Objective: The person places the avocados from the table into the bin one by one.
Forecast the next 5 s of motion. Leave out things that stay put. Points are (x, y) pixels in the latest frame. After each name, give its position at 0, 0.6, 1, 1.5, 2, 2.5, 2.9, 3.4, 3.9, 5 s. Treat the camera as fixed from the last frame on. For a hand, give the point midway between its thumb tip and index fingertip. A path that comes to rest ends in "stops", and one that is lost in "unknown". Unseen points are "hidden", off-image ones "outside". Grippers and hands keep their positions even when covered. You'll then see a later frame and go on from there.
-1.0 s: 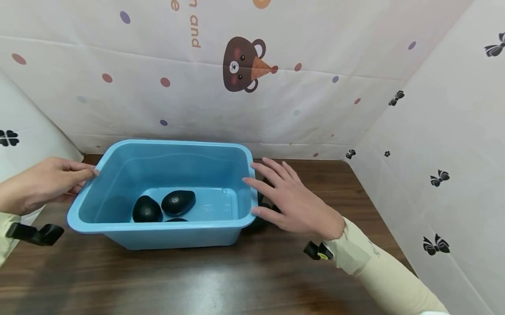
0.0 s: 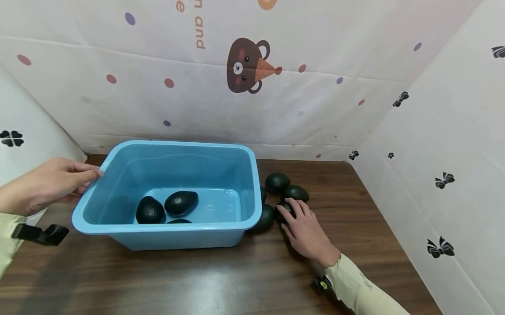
dark green avocado: (285, 213) (285, 212) (285, 216) (286, 218) (287, 220) (288, 217) (289, 215) (290, 212) (293, 207) (294, 201)
right hand: (281, 218) (283, 215) (281, 219) (283, 221) (283, 223) (284, 222) (284, 220) (285, 217) (288, 212) (287, 205)

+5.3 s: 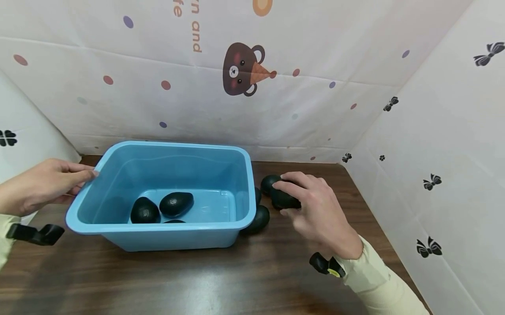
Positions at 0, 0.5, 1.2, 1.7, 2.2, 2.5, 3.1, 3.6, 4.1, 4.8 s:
dark green avocado: (286, 198) (280, 192) (263, 185) (246, 177) (227, 173) (213, 169) (191, 162) (174, 159) (160, 160) (150, 158)
right hand: (279, 200) (274, 197) (257, 187) (240, 178) (221, 174) (207, 170) (182, 165) (165, 162) (153, 162) (140, 164)

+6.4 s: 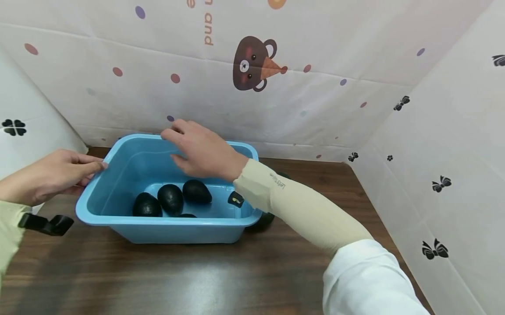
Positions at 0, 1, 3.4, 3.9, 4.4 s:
right hand: (164, 148) (254, 157) (286, 204) stops

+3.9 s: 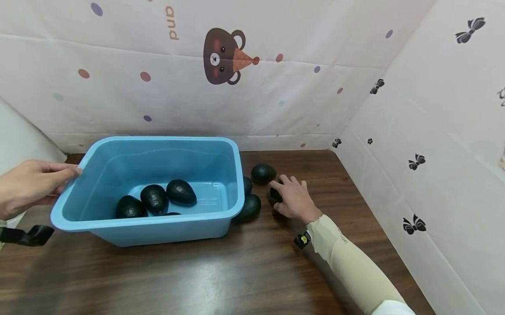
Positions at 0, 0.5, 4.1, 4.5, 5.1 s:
dark green avocado: (280, 195) (282, 193) (218, 157) (208, 154) (196, 150)
right hand: (273, 196) (274, 196) (209, 164) (200, 161) (189, 156)

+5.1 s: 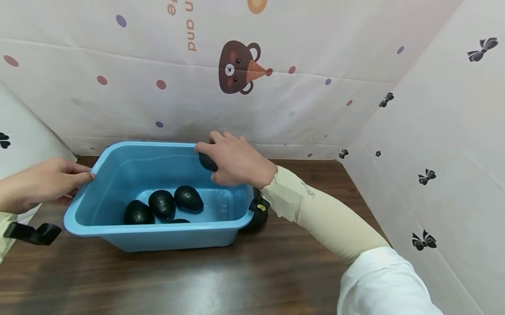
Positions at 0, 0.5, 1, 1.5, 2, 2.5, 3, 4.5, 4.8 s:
dark green avocado: (211, 158) (208, 159) (206, 159) (210, 166) (211, 198) stops
right hand: (202, 163) (198, 163) (197, 163) (199, 164) (205, 164) (224, 154) (257, 157) (263, 180) (262, 181)

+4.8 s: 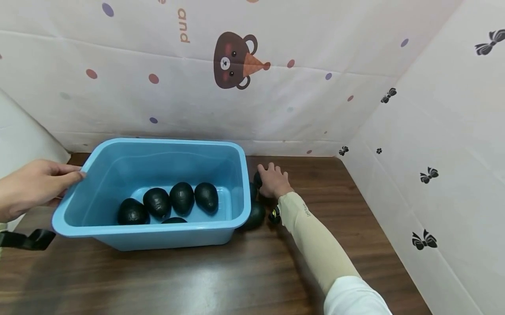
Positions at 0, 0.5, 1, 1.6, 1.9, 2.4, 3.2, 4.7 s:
dark green avocado: (264, 179) (264, 179) (267, 180) (271, 178) (273, 176) (273, 172) (274, 163) (251, 160)
right hand: (260, 179) (259, 178) (264, 178) (267, 177) (270, 175) (271, 170) (274, 163) (250, 163)

